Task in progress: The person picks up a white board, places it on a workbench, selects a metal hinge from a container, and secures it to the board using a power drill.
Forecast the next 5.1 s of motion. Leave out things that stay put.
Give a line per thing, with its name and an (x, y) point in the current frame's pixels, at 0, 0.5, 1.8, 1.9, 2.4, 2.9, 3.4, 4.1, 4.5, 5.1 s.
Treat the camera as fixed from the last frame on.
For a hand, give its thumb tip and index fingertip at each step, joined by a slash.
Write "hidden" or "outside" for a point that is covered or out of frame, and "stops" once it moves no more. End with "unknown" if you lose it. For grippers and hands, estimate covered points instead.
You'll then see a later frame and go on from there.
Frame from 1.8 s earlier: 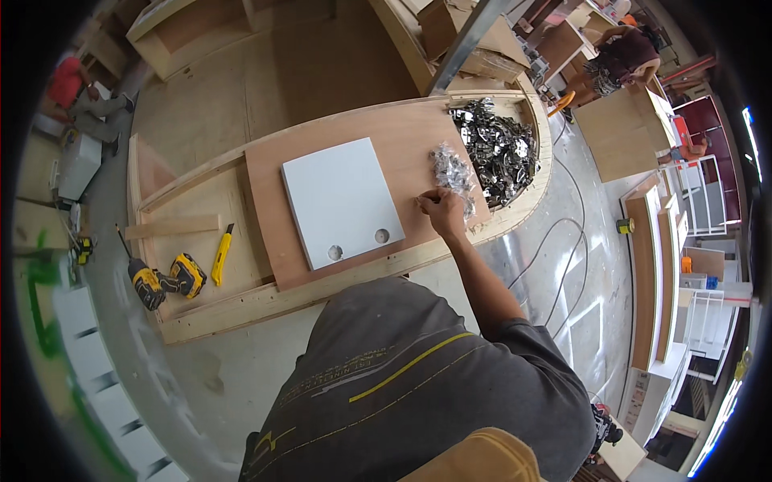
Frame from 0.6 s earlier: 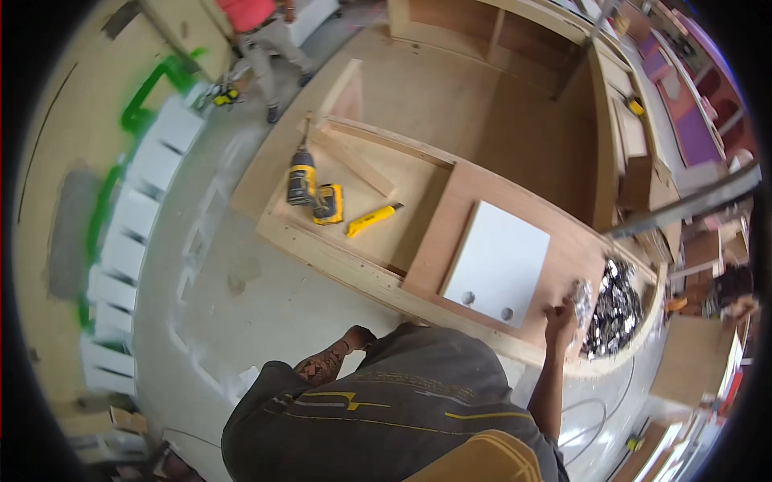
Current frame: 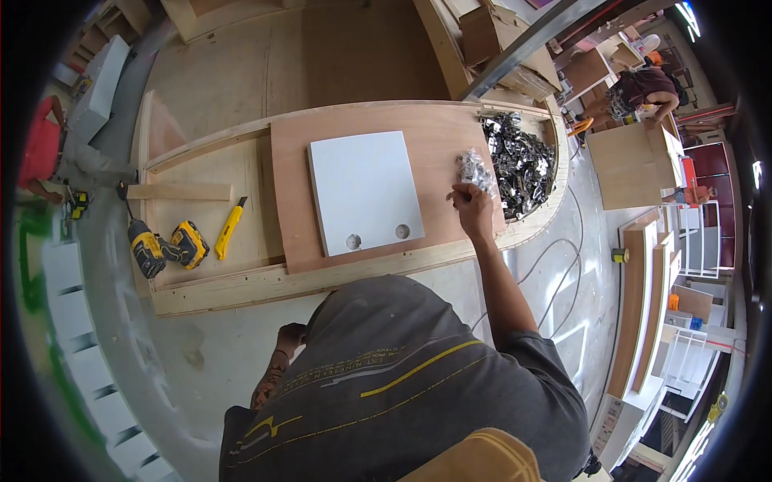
small clear packet of screws: (454, 195) (448, 202) (440, 186) (441, 190) (441, 187) (437, 190) (435, 194) (444, 191) stops
left hand: (307, 338)/(304, 335) (306, 330)/(305, 331) (438, 188)/(434, 187) (437, 191)/(432, 190) (440, 188)/(434, 186) (433, 188)/(427, 186) (432, 186)/(430, 182) (441, 189)/(445, 180) (445, 192)/(449, 184) (439, 186)/(437, 185)
right hand: (455, 193)/(457, 189) (451, 196)/(450, 191) (451, 191)/(449, 179) (452, 190)/(449, 182) (452, 192)/(451, 183) (441, 196)/(440, 192) (440, 198)/(439, 193) (444, 193)/(442, 196) (447, 190)/(447, 189) (449, 192)/(447, 187)

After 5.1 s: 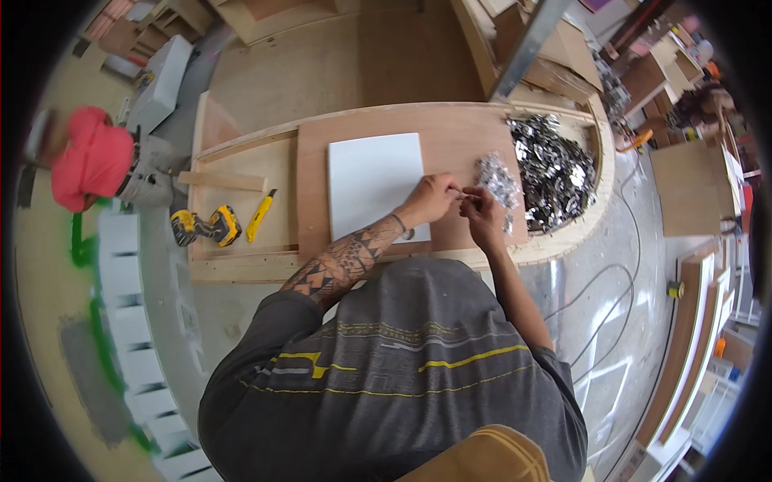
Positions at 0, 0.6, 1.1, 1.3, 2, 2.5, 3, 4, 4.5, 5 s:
right hand: (468, 198)/(467, 192) (461, 205)/(466, 193) (466, 200)/(462, 200) (465, 201)/(465, 203) (465, 205)/(462, 212) (466, 201)/(466, 200) (471, 197)/(471, 194) (465, 204)/(468, 204) (456, 204)/(459, 203) (449, 212)/(451, 210)

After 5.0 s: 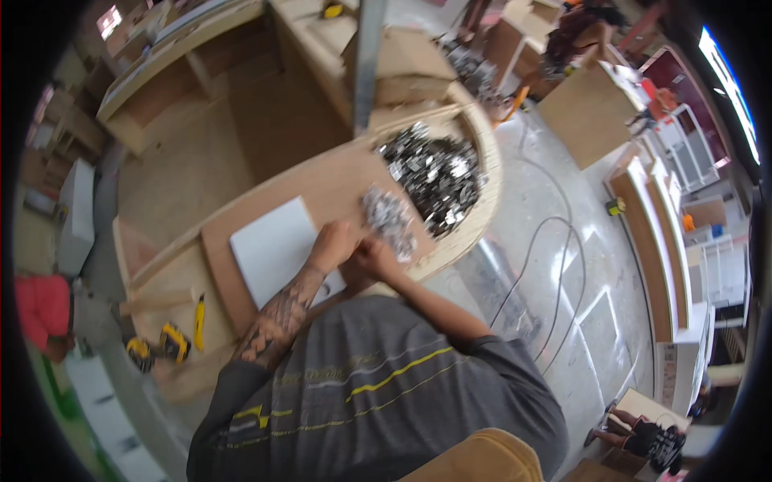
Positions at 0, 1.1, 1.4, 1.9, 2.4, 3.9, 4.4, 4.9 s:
small clear packet of screws: (361, 242) (361, 238) (362, 234) (370, 228) hidden hidden hidden hidden
metal cabinet hinge: hidden hidden hidden hidden hidden (440, 200) (440, 248) (414, 267)
left hand: (353, 234)/(348, 235) (357, 240)/(352, 237) (358, 234)/(351, 235) (336, 210)/(340, 212) (347, 236)/(348, 229) (357, 262)/(361, 255) (221, 316)/(208, 324) (149, 340)/(151, 340)
right hand: (357, 253)/(359, 250) (373, 229)/(372, 233) (381, 222)/(380, 225) (378, 216)/(377, 220) (459, 123)/(460, 129) (438, 181)/(425, 183) (439, 217)/(430, 226) (420, 237)/(413, 246)

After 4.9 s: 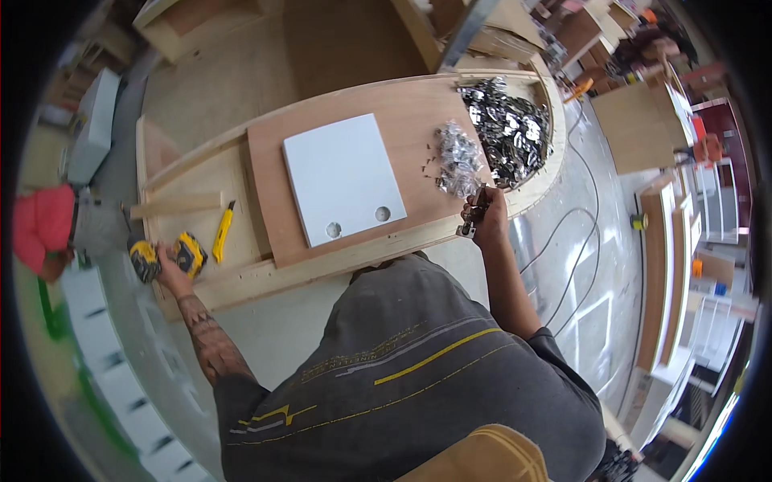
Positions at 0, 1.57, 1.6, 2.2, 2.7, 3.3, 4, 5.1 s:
yellow and black cordless drill: (160, 258) (539, 166) (537, 167) (513, 184) (489, 185) (551, 173) (570, 171) (566, 187)
metal cabinet hinge: (473, 214) (529, 203) stops
metal cabinet hinge: hidden hidden hidden (516, 165) (522, 159) (554, 157) (561, 151) (550, 153)
left hand: (157, 249)/(159, 249) (516, 180)/(505, 173) (515, 181)/(502, 175) (496, 200)/(478, 196) (472, 201)/(457, 200) (524, 195)/(513, 190) (539, 195)/(530, 190) (533, 210)/(529, 194)
right hand: (486, 186)/(478, 193) (542, 158)/(531, 167) (538, 160)/(526, 167) (504, 168)/(512, 165) (522, 151)/(520, 148) (562, 156)/(551, 155) (571, 154)/(558, 140) (555, 149)/(541, 157)

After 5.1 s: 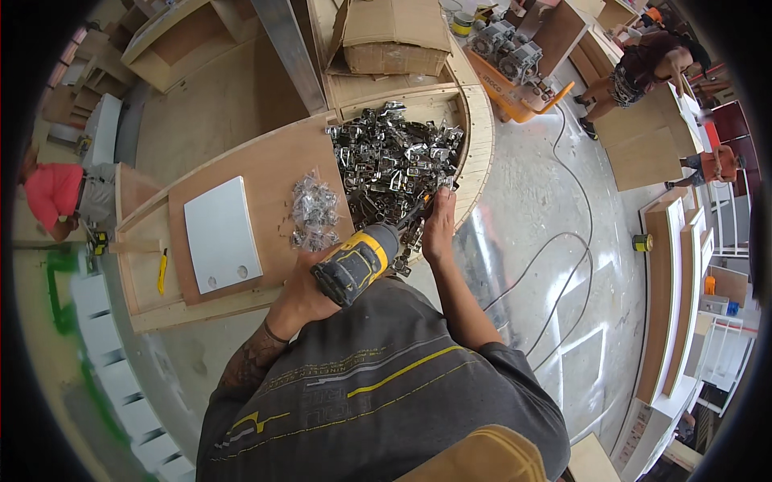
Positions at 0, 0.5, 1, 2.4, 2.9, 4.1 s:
yellow and black cordless drill: (355, 268) (357, 260) (334, 252) (136, 281) stops
white board with two round holes: (222, 236) (222, 236) (222, 236) (222, 236) (222, 236) (231, 256)
metal cabinet hinge: (442, 193) (443, 193) (448, 196) (295, 249) (275, 231) (275, 242)
left hand: (361, 281)/(358, 261) (365, 276)/(362, 254) (351, 265)/(347, 246) (157, 269)/(152, 260) (167, 279)/(162, 275) (226, 295)/(209, 272)
right hand: (447, 188)/(433, 198) (449, 188)/(436, 197) (456, 191)/(448, 187) (294, 269)/(300, 255) (275, 249)/(280, 244) (274, 258)/(279, 257)

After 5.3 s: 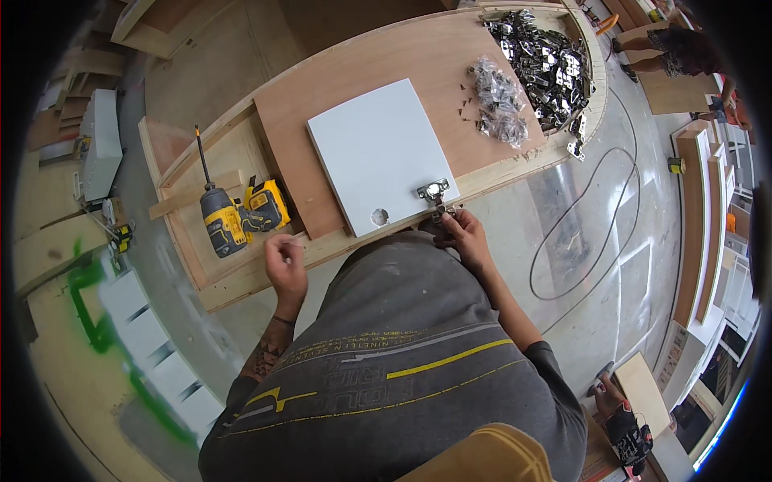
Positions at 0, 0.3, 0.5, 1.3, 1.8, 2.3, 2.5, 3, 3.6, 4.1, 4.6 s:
metal cabinet hinge: (438, 201) (434, 203) (433, 205) (423, 205) (422, 204) (426, 203) (428, 205) (431, 204) (429, 200) (432, 200) (438, 194)
small dark screw: hidden hidden hidden hidden hidden hidden (449, 103) (383, 140) (379, 140) (382, 141) (329, 126)
left hand: (300, 242)/(290, 239) (397, 183)/(395, 171) (428, 173)/(427, 161) (423, 190)/(413, 174) (434, 152)/(427, 138) (456, 114)/(451, 108) (452, 113)/(444, 105) (383, 143)/(373, 139) (379, 142)/(369, 138) (382, 142)/(373, 138) (339, 118)/(326, 106)
right hand: (447, 214)/(444, 218) (443, 213)/(443, 216) (442, 216)/(442, 218) (430, 224)/(433, 229) (435, 216)/(434, 225) (436, 214)/(437, 222) (438, 214)/(440, 222) (437, 221)/(434, 224) (434, 218)/(433, 225) (438, 218)/(438, 225) (439, 209)/(467, 177)

